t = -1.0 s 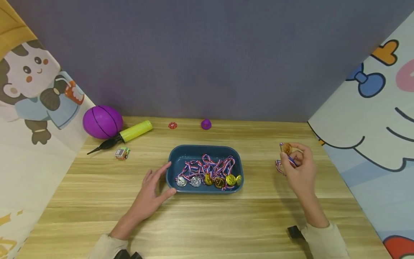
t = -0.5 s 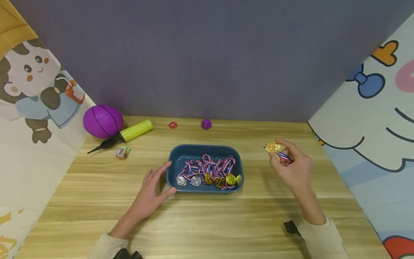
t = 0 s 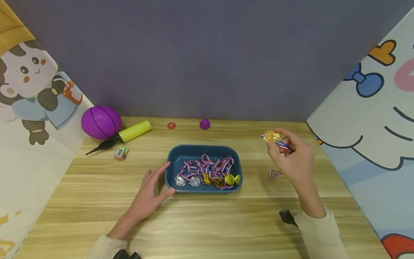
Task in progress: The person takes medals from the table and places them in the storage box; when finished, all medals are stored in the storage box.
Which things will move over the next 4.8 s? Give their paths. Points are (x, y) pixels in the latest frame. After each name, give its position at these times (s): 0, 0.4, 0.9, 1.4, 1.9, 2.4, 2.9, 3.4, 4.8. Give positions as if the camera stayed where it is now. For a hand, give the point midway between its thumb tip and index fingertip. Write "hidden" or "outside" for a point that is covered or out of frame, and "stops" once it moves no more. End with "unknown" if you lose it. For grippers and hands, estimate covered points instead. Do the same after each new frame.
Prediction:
gold medal with striped ribbon: (272, 136) (266, 127) (259, 122) (243, 120) (216, 139) (187, 150) (190, 151) (199, 156) (199, 168)
right hand: (275, 138) (270, 128) (263, 123) (245, 121) (217, 141) (188, 152) (190, 153) (199, 158) (201, 169)

